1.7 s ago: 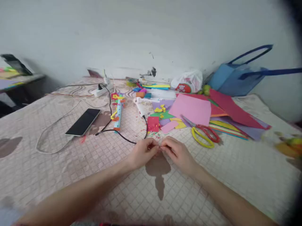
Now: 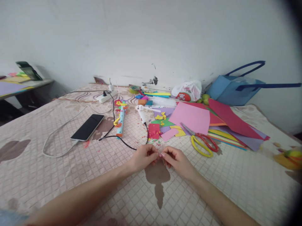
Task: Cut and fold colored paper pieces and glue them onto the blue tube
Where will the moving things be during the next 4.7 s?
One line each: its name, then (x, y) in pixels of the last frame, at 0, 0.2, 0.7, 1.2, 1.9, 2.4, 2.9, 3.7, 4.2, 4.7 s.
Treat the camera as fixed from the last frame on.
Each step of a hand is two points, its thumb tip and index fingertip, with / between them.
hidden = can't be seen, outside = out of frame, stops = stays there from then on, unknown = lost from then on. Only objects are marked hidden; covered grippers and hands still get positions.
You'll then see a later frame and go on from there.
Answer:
white hot glue gun: (142, 113) (142, 113) (142, 113) (142, 113) (142, 113) (142, 113) (142, 113) (142, 112) (141, 109) (136, 117)
tiny pink paper piece: (160, 155) (160, 155) (160, 157) (160, 157) (122, 118) (114, 116) (113, 116) (111, 115) (113, 117) (116, 119)
left hand: (161, 155)/(158, 157) (160, 154)/(158, 157) (158, 158)/(159, 160) (158, 157)/(159, 159) (123, 116)/(122, 119) (115, 113)/(114, 116) (113, 114)/(112, 117) (111, 114)/(111, 117) (114, 116)/(113, 118) (117, 119)/(115, 122)
right hand: (162, 153)/(163, 159) (161, 154)/(160, 152) (162, 157)/(161, 161) (164, 154)/(162, 160) (164, 152)/(164, 160) unknown

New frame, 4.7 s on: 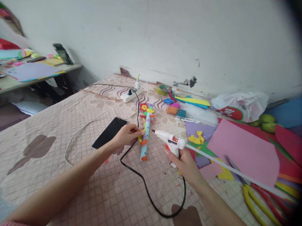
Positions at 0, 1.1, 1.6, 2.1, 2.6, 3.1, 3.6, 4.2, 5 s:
white hot glue gun: (171, 141) (169, 140) (168, 139) (163, 139) (162, 140) (163, 140) (162, 141) (169, 142) (169, 142)
right hand: (166, 150)/(166, 153) (166, 148)/(166, 153) (164, 147)/(166, 153) (162, 148)/(159, 146) (161, 148)/(158, 146) (161, 148)/(158, 146) (161, 148)/(158, 146) (166, 150)/(164, 149) (166, 150)/(163, 150)

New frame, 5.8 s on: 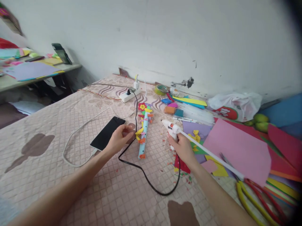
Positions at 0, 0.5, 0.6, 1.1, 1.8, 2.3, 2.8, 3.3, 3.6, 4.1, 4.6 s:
white hot glue gun: (172, 130) (170, 129) (170, 129) (163, 140) (169, 137) (168, 130) stops
left hand: (134, 134)/(132, 132) (134, 136)/(134, 134) (136, 135)/(135, 133) (139, 134)/(139, 132) (138, 133)/(138, 132) (133, 135)/(132, 133) (142, 151)/(140, 152) (183, 186)/(181, 190) (199, 196)/(206, 193) (199, 204)/(204, 207) (200, 208)/(204, 210)
right hand: (168, 136)/(168, 136) (168, 137)/(168, 132) (167, 136)/(167, 132) (161, 149)/(159, 147) (165, 144)/(164, 140) (170, 142)/(171, 135) (214, 168)/(212, 171) (224, 185)/(221, 185) (225, 188)/(221, 188) (220, 179)/(218, 171) (230, 180)/(225, 180)

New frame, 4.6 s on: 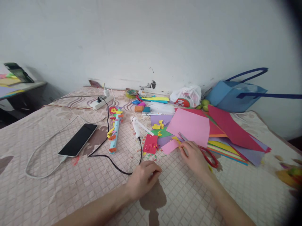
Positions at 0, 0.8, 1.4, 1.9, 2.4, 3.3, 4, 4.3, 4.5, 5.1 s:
yellow paper square: (176, 141) (177, 149) (175, 148) (175, 149) (183, 142) (161, 171) (162, 170) (163, 170) (163, 165) (161, 165)
left hand: (158, 173)/(162, 174) (158, 174)/(162, 176) (159, 178)/(163, 179) (162, 183)/(166, 185) (160, 181)/(166, 178) (158, 167)/(154, 167) (155, 164)/(154, 158) (157, 173)/(158, 167) (152, 173)/(160, 168) (159, 172)/(157, 168)
right hand: (182, 149)/(180, 150) (189, 147)/(185, 139) (182, 151)/(180, 143) (180, 148)/(179, 139) (190, 144)/(189, 144) (168, 170)/(168, 159) (168, 168)/(169, 156) (169, 167)/(168, 164) (173, 166)/(168, 163) (166, 170)/(167, 168)

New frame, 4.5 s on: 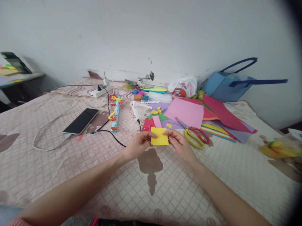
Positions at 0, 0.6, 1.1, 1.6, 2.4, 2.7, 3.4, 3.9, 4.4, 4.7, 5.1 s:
yellow paper square: (159, 136) (157, 135) (156, 136) (156, 137) (155, 139) stops
left hand: (150, 144)/(157, 139) (156, 141)/(154, 139) (156, 141)/(152, 142) (158, 143)/(156, 139) (157, 142)/(152, 135) (155, 140)/(152, 134) (155, 140)/(152, 134) (156, 141)/(152, 134) (156, 140)/(152, 136) (156, 143)/(152, 135) (157, 145)/(154, 138)
right hand: (168, 138)/(164, 135) (162, 140)/(163, 140) (161, 140)/(160, 142) (160, 140)/(162, 143) (159, 140)/(159, 142) (158, 141)/(159, 145) (159, 143)/(158, 140) (158, 143)/(158, 144) (158, 142)/(159, 144) stops

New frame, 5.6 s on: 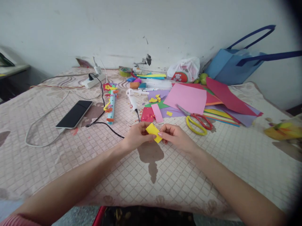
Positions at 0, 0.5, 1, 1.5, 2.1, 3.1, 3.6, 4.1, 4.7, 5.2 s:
yellow paper square: (154, 132) (154, 130) (154, 129) (154, 132) (155, 134) (156, 131) (156, 131) (157, 135) (155, 130) (156, 124)
left hand: (157, 137)/(154, 128) (159, 140)/(157, 130) (155, 130)/(152, 132) (152, 124)/(150, 130) (158, 136)/(155, 138) (158, 132)/(153, 138) (158, 132)/(153, 137) (154, 127)/(150, 133) (153, 125)/(149, 131) (156, 133)/(156, 128)
right hand: (158, 133)/(161, 136) (158, 132)/(161, 136) (159, 131)/(162, 135) (157, 133)/(161, 137) (159, 131)/(161, 137) (163, 124)/(158, 133) (157, 132)/(161, 137) (157, 134)/(162, 138) (157, 134)/(160, 138) (159, 130)/(160, 135)

